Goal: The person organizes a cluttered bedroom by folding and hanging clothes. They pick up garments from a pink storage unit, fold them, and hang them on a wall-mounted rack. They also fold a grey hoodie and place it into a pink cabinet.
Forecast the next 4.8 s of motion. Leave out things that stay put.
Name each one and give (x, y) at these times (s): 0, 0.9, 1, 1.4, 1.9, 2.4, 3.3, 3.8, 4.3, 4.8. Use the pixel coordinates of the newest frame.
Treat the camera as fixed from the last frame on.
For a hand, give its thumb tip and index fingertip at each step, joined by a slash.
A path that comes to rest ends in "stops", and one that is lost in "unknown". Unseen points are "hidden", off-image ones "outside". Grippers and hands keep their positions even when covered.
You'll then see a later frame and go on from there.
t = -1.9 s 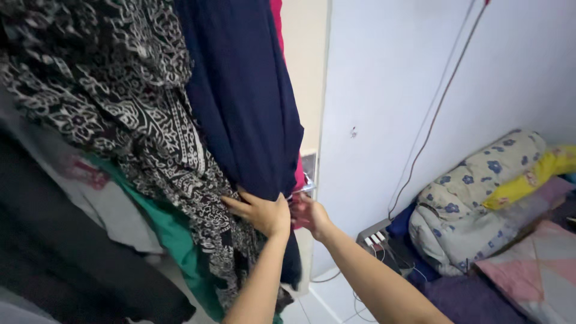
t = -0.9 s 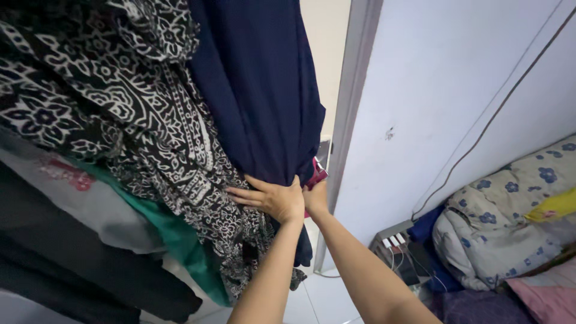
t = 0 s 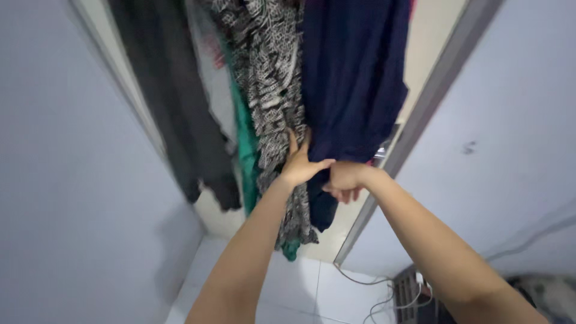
left hand: (331, 162)/(305, 128) outside outside unknown
right hand: (327, 190)/(339, 195) outside outside unknown

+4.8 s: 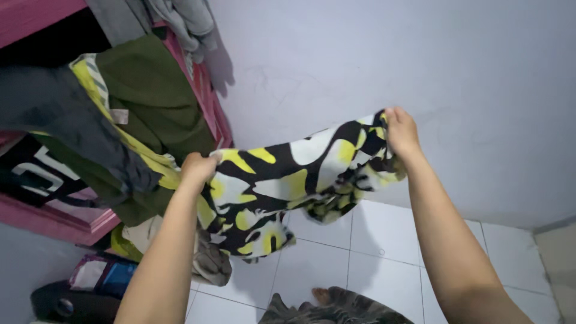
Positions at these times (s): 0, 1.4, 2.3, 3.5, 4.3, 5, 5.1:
black, white and yellow patterned dress: (292, 184) (309, 187) (178, 223) (167, 233) (188, 221) (178, 203) (183, 208)
left hand: (221, 156)/(210, 163) (311, 165)/(295, 152) (140, 186)/(90, 188) (123, 178)/(119, 156) (178, 175)/(175, 168) (79, 177)/(95, 170) (82, 174)/(106, 168)
right hand: (389, 109)/(387, 117) (296, 118)/(286, 113) (164, 149)/(154, 148) (160, 180)/(152, 185) (154, 146)/(142, 144) (207, 117)/(201, 124) (207, 115)/(199, 123)

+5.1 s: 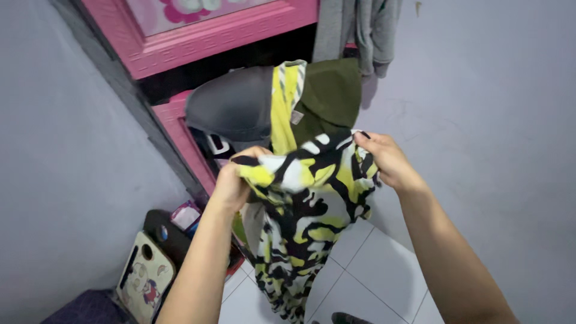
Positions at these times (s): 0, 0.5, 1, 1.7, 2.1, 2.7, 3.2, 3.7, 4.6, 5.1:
black, white and yellow patterned dress: (304, 212) (349, 231) (522, 308) outside outside hidden hidden hidden hidden hidden
left hand: (251, 152)/(268, 153) (359, 181)/(353, 174) outside outside unknown
right hand: (358, 137)/(346, 141) (401, 189)/(398, 181) outside outside unknown

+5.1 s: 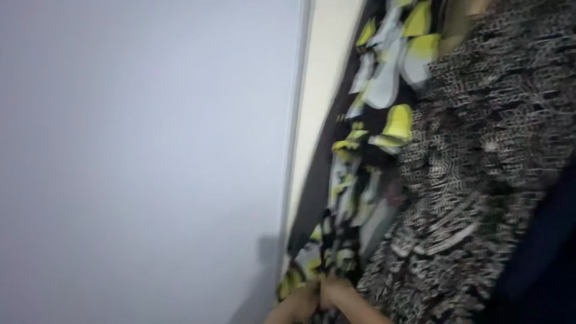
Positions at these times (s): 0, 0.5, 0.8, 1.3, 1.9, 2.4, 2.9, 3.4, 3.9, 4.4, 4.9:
left hand: (320, 294)/(320, 281) outside outside unknown
right hand: (323, 305)/(320, 273) outside outside unknown

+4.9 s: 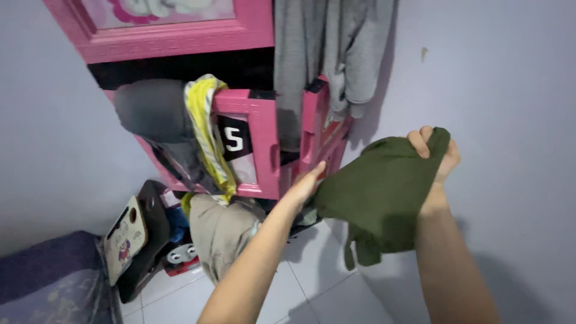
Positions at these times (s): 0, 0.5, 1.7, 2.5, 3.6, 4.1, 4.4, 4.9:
olive green garment: (383, 198) (380, 240) (310, 303) outside hidden hidden hidden hidden
left hand: (323, 158)/(324, 167) (346, 205)/(336, 197) (297, 274)/(310, 245) outside unknown
right hand: (443, 135)/(431, 155) (426, 177)/(421, 189) (352, 258)/(355, 264) outside unknown

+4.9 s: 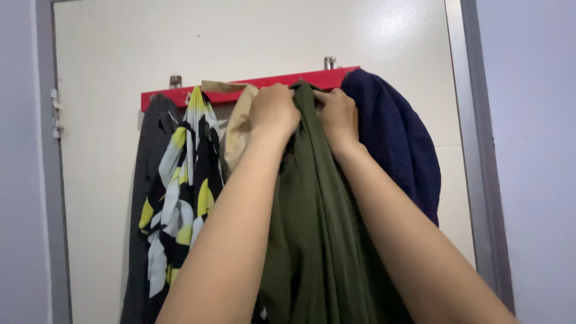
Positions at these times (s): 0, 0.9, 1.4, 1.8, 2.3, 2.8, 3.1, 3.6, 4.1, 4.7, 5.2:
olive green garment: (320, 216) (325, 271) (325, 271) (325, 271) hidden hidden hidden hidden hidden hidden hidden
left hand: (287, 105)/(289, 101) outside outside unknown
right hand: (312, 101)/(313, 89) outside/(356, 293) outside unknown

